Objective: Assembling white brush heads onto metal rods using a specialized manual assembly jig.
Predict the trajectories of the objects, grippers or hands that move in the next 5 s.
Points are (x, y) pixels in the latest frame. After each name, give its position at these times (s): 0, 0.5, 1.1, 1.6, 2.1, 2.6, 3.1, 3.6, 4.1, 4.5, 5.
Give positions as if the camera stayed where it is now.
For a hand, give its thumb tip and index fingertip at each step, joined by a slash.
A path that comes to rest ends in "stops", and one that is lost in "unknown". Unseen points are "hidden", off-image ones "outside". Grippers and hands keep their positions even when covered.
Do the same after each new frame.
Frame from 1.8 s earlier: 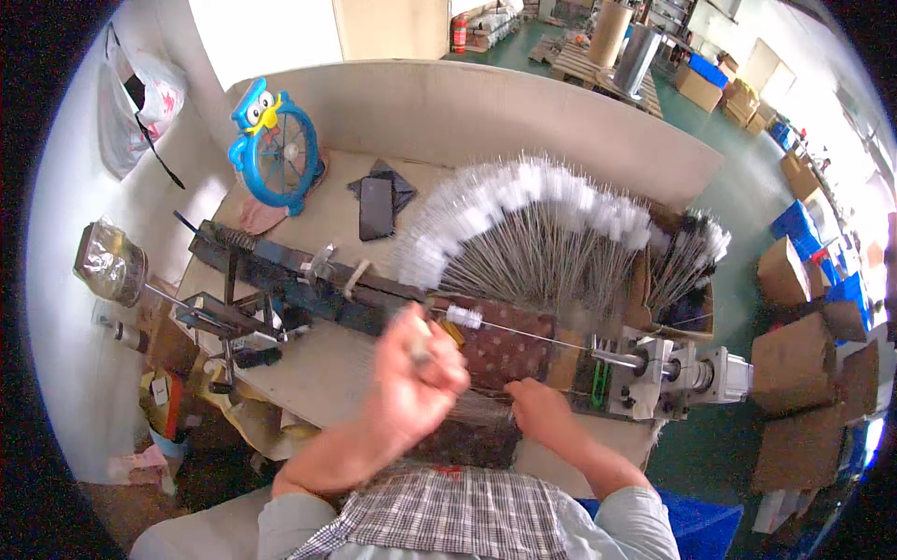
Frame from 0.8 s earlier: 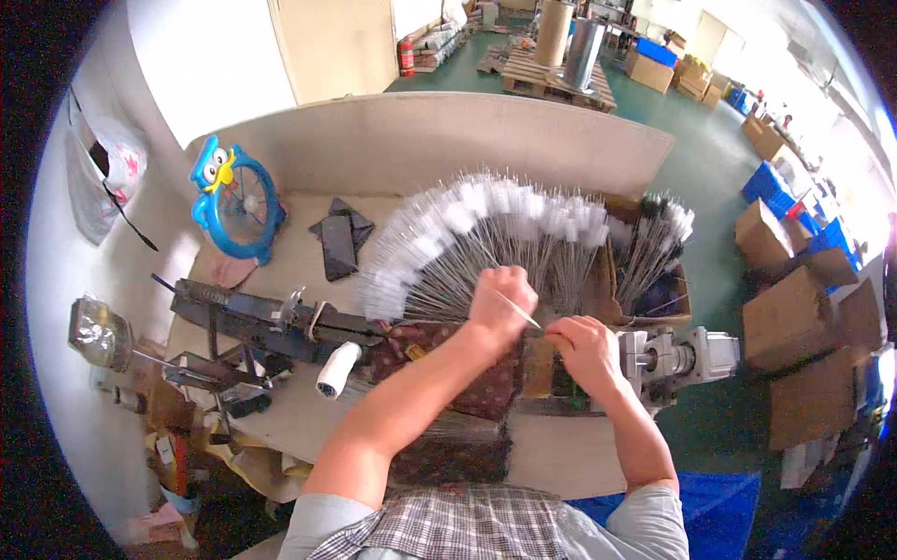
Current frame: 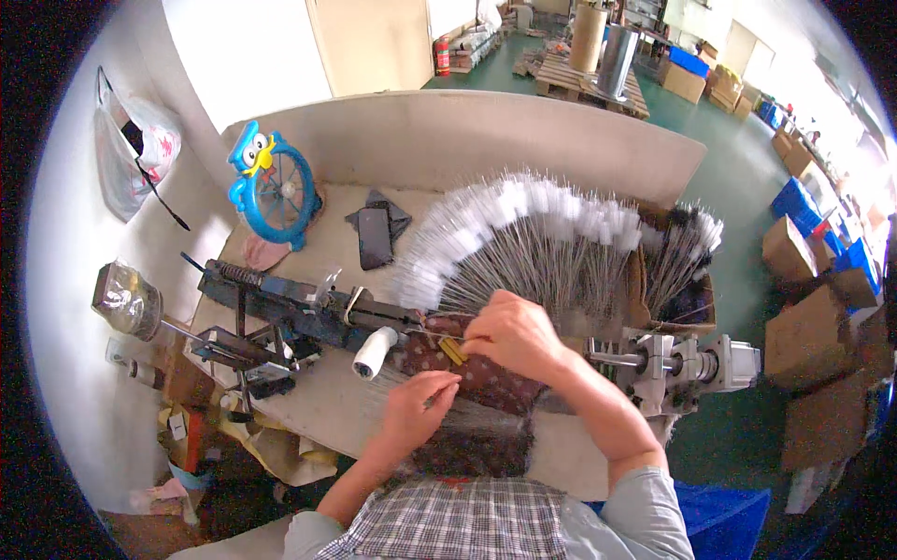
white lever handle: (374, 351) (426, 370) (413, 360) (427, 370) stops
yellow bristle clip: (451, 350) (451, 350) (443, 349) (463, 366) (476, 363) (503, 342) (453, 330) (461, 333) hidden hidden hidden
wire brush rod: (469, 339) (483, 341) (500, 343) (500, 343) (500, 343) (500, 343) hidden hidden hidden hidden hidden
tuft of white bristles: hidden hidden hidden (301, 368) (314, 364) (486, 338) (440, 328) (433, 329) stops
left hand: (451, 389)/(453, 379) (441, 362)/(438, 374) (443, 373)/(434, 372) (301, 365)/(316, 372) (323, 369)/(326, 371) (481, 345)/(490, 345) (439, 335)/(448, 343) (422, 329)/(450, 332) (435, 338)/(441, 336) (441, 336)/(445, 333) (446, 338)/(446, 332)
right hand: (470, 347)/(475, 339) (437, 334)/(444, 330) (452, 366)/(451, 349) (466, 373)/(464, 351) (493, 366)/(485, 353) (515, 353)/(515, 337) (459, 327)/(461, 317) (454, 341)/(459, 321) (453, 345)/(448, 327) (455, 348)/(448, 328) (466, 347)/(461, 330)

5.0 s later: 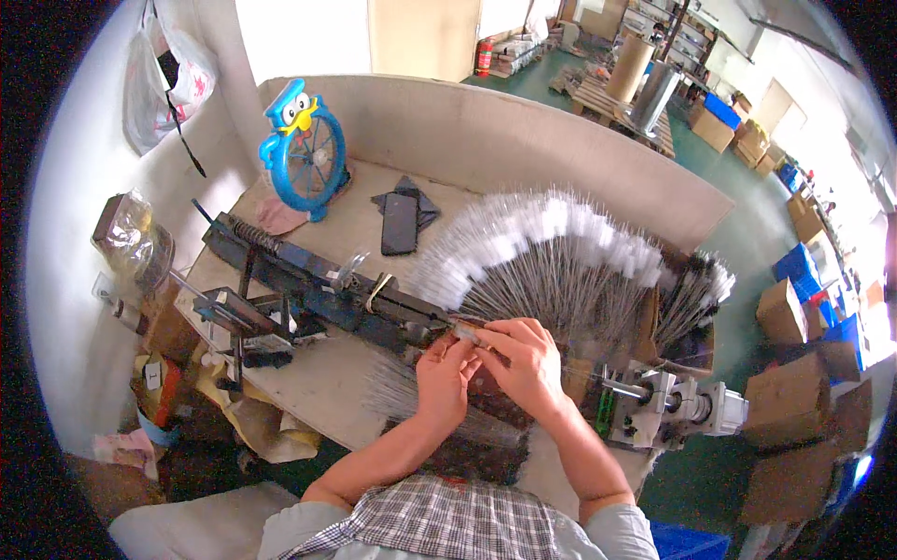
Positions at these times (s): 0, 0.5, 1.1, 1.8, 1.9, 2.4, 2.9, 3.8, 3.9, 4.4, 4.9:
wire brush rod: hidden hidden hidden (535, 356) (547, 355) (548, 358) (548, 358) (548, 358) (548, 358) (551, 314) hidden
wire brush rod: hidden hidden hidden hidden hidden (476, 407) (488, 408) (545, 411) (608, 316) (555, 313) (502, 342)
tuft of white bristles: (465, 333) (468, 334) (468, 334) (478, 335) (488, 337) (488, 337) (488, 337) (488, 337) (488, 337) hidden hidden
left hand: (465, 340)/(465, 334) (468, 340)/(468, 336) (465, 341)/(464, 338) (418, 330)/(462, 332) (422, 332)/(460, 332) (260, 362)/(280, 366) (246, 374)/(256, 370) (427, 388)/(448, 415) (490, 416)/(492, 438) (569, 341)/(569, 335) (453, 385)/(453, 373)
right hand: (485, 353)/(484, 335) (488, 354)/(488, 335) (483, 352)/(485, 333) (500, 363)/(503, 353) (504, 360)/(507, 347) (505, 421)/(506, 419) (520, 423)/(521, 418) (597, 423)/(592, 409) (655, 387)/(649, 373) (600, 359)/(599, 352) (480, 349)/(485, 344)

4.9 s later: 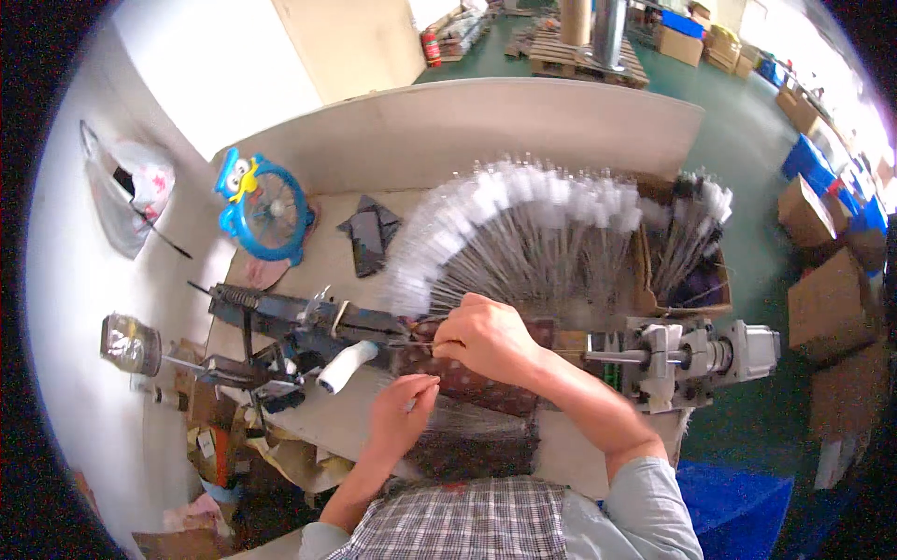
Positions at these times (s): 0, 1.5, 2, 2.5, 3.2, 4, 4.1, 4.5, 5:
yellow bristle clip: hidden (456, 361) (459, 384) (485, 346) (432, 336) hidden hidden hidden hidden
wire brush rod: (448, 344) (470, 349) (470, 349) (470, 349) hidden hidden hidden hidden hidden
tuft of white bristles: hidden hidden (303, 381) (462, 352) (412, 340) (403, 342) stops
left hand: (435, 391)/(434, 379) (327, 379)/(337, 383) (308, 384)/(313, 385) (466, 351)/(477, 354) (426, 345)/(438, 352) (426, 345)/(431, 348) (424, 345)/(428, 348) (429, 345)/(432, 347) (433, 346)/(434, 342)
right hand: (443, 352)/(447, 346) (464, 371)/(452, 356) (474, 386)/(465, 372) (502, 350)/(500, 332) (440, 334)/(445, 329) (435, 349)/(428, 332) (434, 351)/(426, 335) (441, 356)/(435, 338) (452, 356)/(446, 335)

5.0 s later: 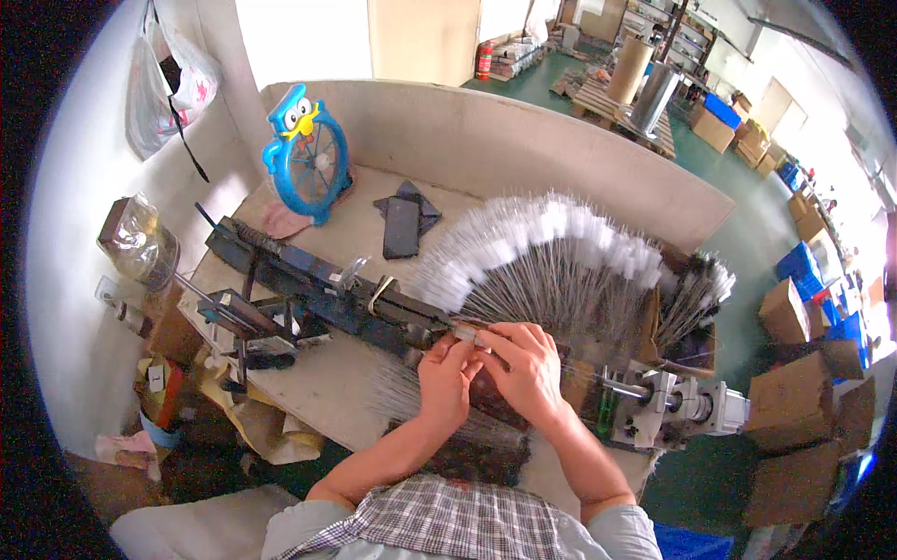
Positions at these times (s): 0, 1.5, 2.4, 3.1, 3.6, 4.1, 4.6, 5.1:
white lever handle: (443, 368) (443, 368) (443, 368) (457, 372) (421, 355) (421, 355) (421, 355) (445, 368)
wire brush rod: hidden (528, 358) (539, 361) (539, 361) (539, 361) (551, 330) hidden hidden
wire brush rod: hidden hidden (481, 413) (501, 413) (618, 322) (563, 319) (506, 353) (514, 354)
tuft of white bristles: (465, 333) (490, 338) (490, 338) (490, 338) (490, 338) hidden hidden hidden
left hand: (466, 343)/(467, 339) (424, 337)/(465, 339) (223, 366)/(238, 370) (458, 350)/(475, 359) (442, 396)/(460, 416) (564, 353)/(569, 344) (424, 387)/(425, 378) (448, 365)/(440, 383)
right hand: (486, 357)/(488, 335) (502, 361)/(505, 346) (513, 420)/(513, 416) (527, 429)/(525, 417) (649, 392)/(646, 380) (606, 359)/(607, 353) (473, 347)/(479, 345) (454, 333)/(462, 333)

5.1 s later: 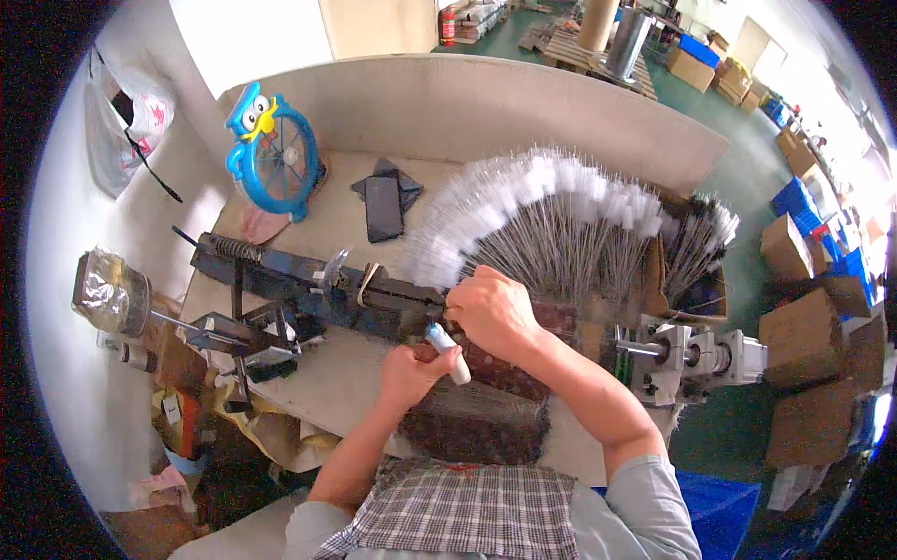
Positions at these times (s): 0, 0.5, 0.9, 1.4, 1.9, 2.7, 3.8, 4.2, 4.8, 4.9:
yellow bristle clip: (471, 331) (469, 330) (481, 342) (483, 358) (486, 350) (501, 365) (503, 309) (479, 318) (483, 322) hidden
tuft of white bristles: hidden hidden hidden hidden hidden (329, 340) (463, 311) (465, 313) (464, 312) (458, 310)
left hand: (452, 347)/(447, 365) (459, 353)/(450, 357) (342, 350)/(349, 352) (306, 355)/(316, 356) (270, 390)/(269, 392) (327, 346)/(333, 349) (459, 322)/(471, 324) (462, 321)/(478, 328) (456, 318)/(465, 322) (454, 319)/(460, 325)
right hand: (452, 314)/(460, 312) (479, 352)/(477, 337) (484, 355)/(482, 330) (494, 360)/(483, 343) (496, 356)/(492, 340) (519, 368)/(511, 350) (522, 315)/(523, 303) (483, 313)/(484, 307) (478, 323)/(482, 298) (478, 329)/(474, 307)

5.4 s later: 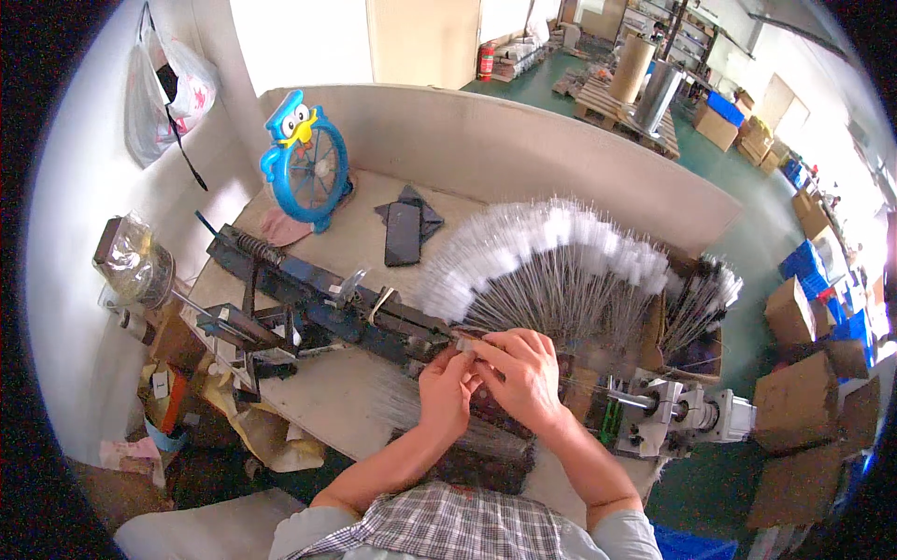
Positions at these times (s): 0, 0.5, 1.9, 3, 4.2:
wire brush rod: hidden hidden hidden (527, 367) (546, 372)
tuft of white bristles: (465, 346) (475, 348) (469, 347) (494, 350) (494, 350)
left hand: (469, 354)/(472, 351) (471, 354)/(475, 351) (456, 352)/(465, 355) (436, 356)/(462, 352) (417, 383)/(420, 378)
right hand: (483, 364)/(480, 346) (493, 363)/(499, 341) (480, 362)/(478, 346) (519, 382)/(523, 368) (540, 429)/(541, 425)

